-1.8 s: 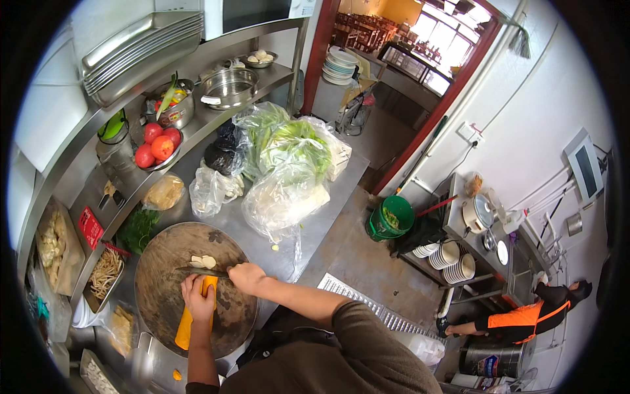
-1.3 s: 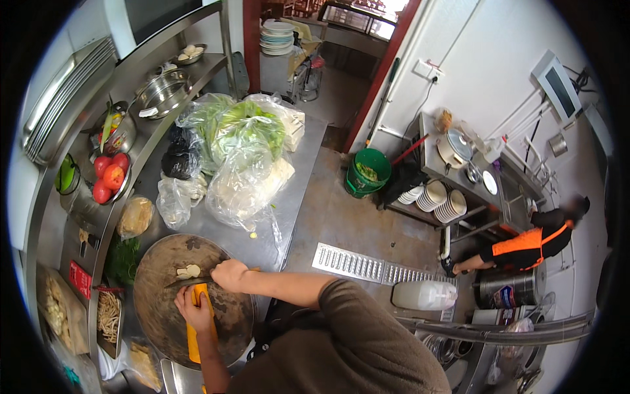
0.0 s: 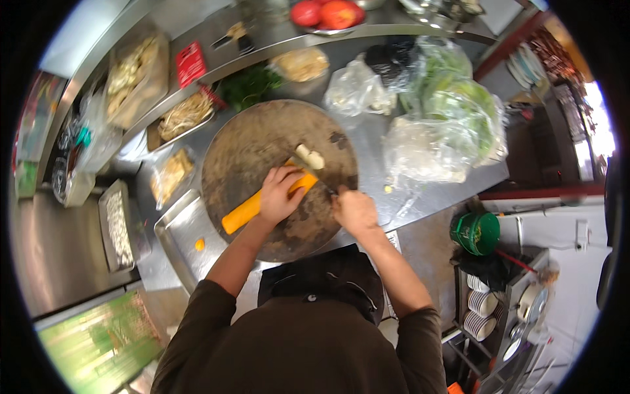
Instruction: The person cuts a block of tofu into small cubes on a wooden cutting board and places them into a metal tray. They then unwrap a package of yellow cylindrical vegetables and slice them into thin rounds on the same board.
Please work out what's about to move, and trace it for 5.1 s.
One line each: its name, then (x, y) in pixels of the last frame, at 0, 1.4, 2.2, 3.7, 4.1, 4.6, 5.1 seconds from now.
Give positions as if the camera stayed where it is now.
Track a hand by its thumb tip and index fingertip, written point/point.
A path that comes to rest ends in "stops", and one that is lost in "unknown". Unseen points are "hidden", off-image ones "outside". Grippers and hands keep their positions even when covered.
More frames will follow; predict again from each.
steel cleaver: (313, 173) (302, 169) (296, 173) (292, 169) (306, 176) (300, 173) (306, 177)
yellow cylindrical roll: (280, 202) (278, 209) (277, 211) stops

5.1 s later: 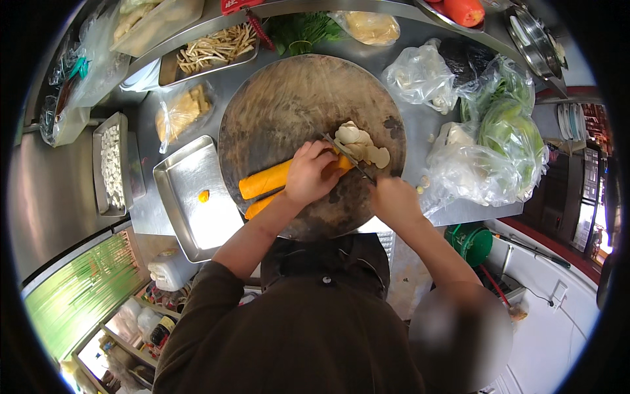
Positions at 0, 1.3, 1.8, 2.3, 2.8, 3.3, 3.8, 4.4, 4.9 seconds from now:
steel cleaver: (346, 156) (344, 155) (339, 150) (337, 142) (330, 148) (335, 156) (338, 161) (331, 154) (333, 144)
left hand: (336, 173)/(337, 160) (335, 174)/(334, 164) (331, 176)/(333, 165) (332, 176)/(333, 164) (331, 178)/(333, 166) (328, 179)/(329, 168) stops
right hand: (368, 187)/(379, 188) (370, 192)/(381, 193) (368, 188)/(380, 192) (363, 176)/(371, 176) (355, 179)/(367, 181) (363, 192)/(374, 194) (364, 194)/(376, 197) (362, 193)/(373, 194) (356, 180)/(367, 183)

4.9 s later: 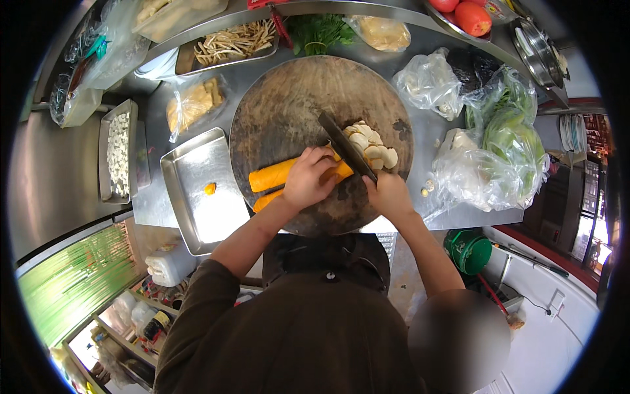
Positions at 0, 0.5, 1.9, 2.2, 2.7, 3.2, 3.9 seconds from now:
steel cleaver: (344, 144) (334, 149) (339, 145) (340, 163) (339, 153) (338, 145) (336, 150)
right hand: (364, 180)/(375, 183) (359, 183)/(370, 188) (359, 181)/(370, 186) (363, 199)/(374, 202) (362, 189)/(374, 192) (357, 181)/(369, 186) (357, 186)/(366, 191)

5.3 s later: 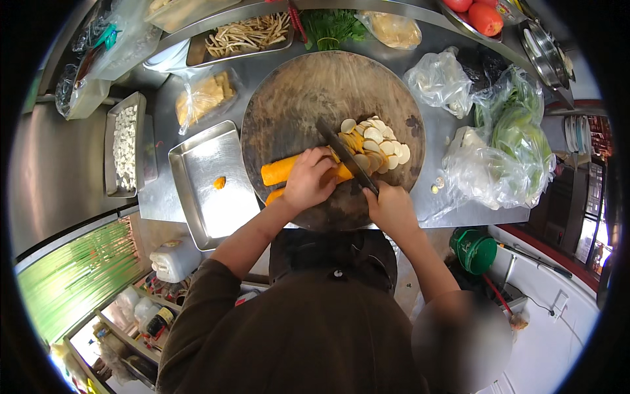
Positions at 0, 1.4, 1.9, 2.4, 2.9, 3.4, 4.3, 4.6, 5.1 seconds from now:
steel cleaver: (343, 153) (341, 163) (343, 149) (334, 154) (337, 166) (336, 165) (327, 156) (333, 156) (326, 159)
left hand: (333, 178)/(335, 168) (328, 181)/(330, 172) (325, 184)/(329, 174) (325, 185)/(330, 174) (324, 183)/(326, 173) (324, 184)/(324, 173) (323, 185)/(322, 175) stops
right hand: (367, 191)/(376, 195) (364, 197)/(376, 201) (361, 186)/(371, 191) (353, 190)/(364, 195) (357, 201)/(367, 204) (358, 202)/(369, 206) (348, 197)/(359, 200) (353, 195)/(363, 198) (345, 192)/(355, 195)

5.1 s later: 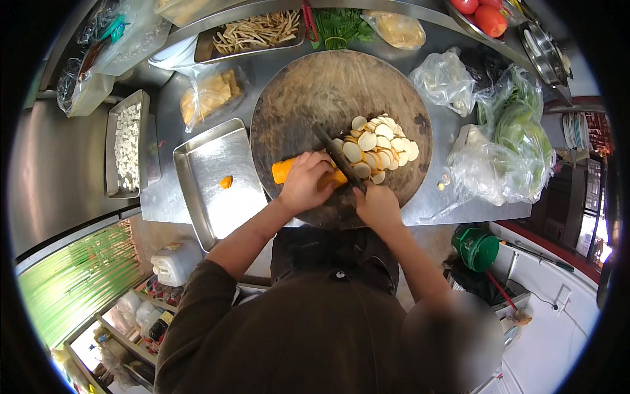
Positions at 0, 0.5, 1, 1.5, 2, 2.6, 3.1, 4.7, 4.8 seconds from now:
right hand: (355, 188)/(365, 191) (355, 192)/(366, 196) (360, 200)/(370, 204) (358, 190)/(367, 194) (348, 189)/(358, 190) (353, 199)/(364, 202) (354, 200)/(363, 201) (344, 196)/(353, 200) (343, 194)/(353, 199)

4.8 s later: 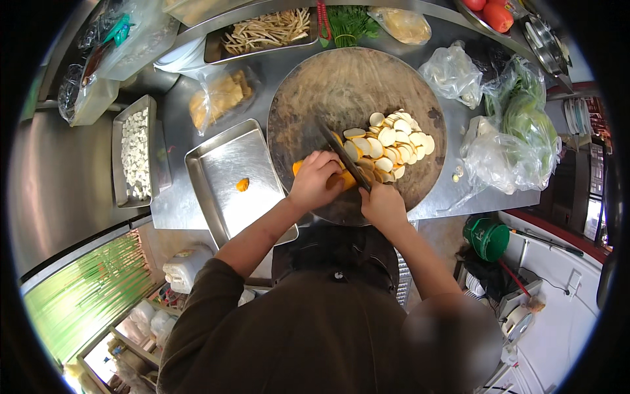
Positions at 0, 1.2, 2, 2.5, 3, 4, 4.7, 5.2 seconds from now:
steel cleaver: (341, 153) (342, 158) (348, 148) (346, 165) (345, 154) (341, 162) (335, 157) (344, 174)
left hand: (339, 180)/(338, 171) (338, 179)/(335, 173) (328, 192)/(333, 175) (332, 188)/(333, 174) stops
right hand: (363, 191)/(372, 195) (361, 194)/(372, 199) (366, 190)/(376, 192) (365, 204)/(376, 209) (363, 194)/(373, 198) (356, 198)/(367, 202) (353, 194)/(363, 198) (359, 206)/(370, 211)

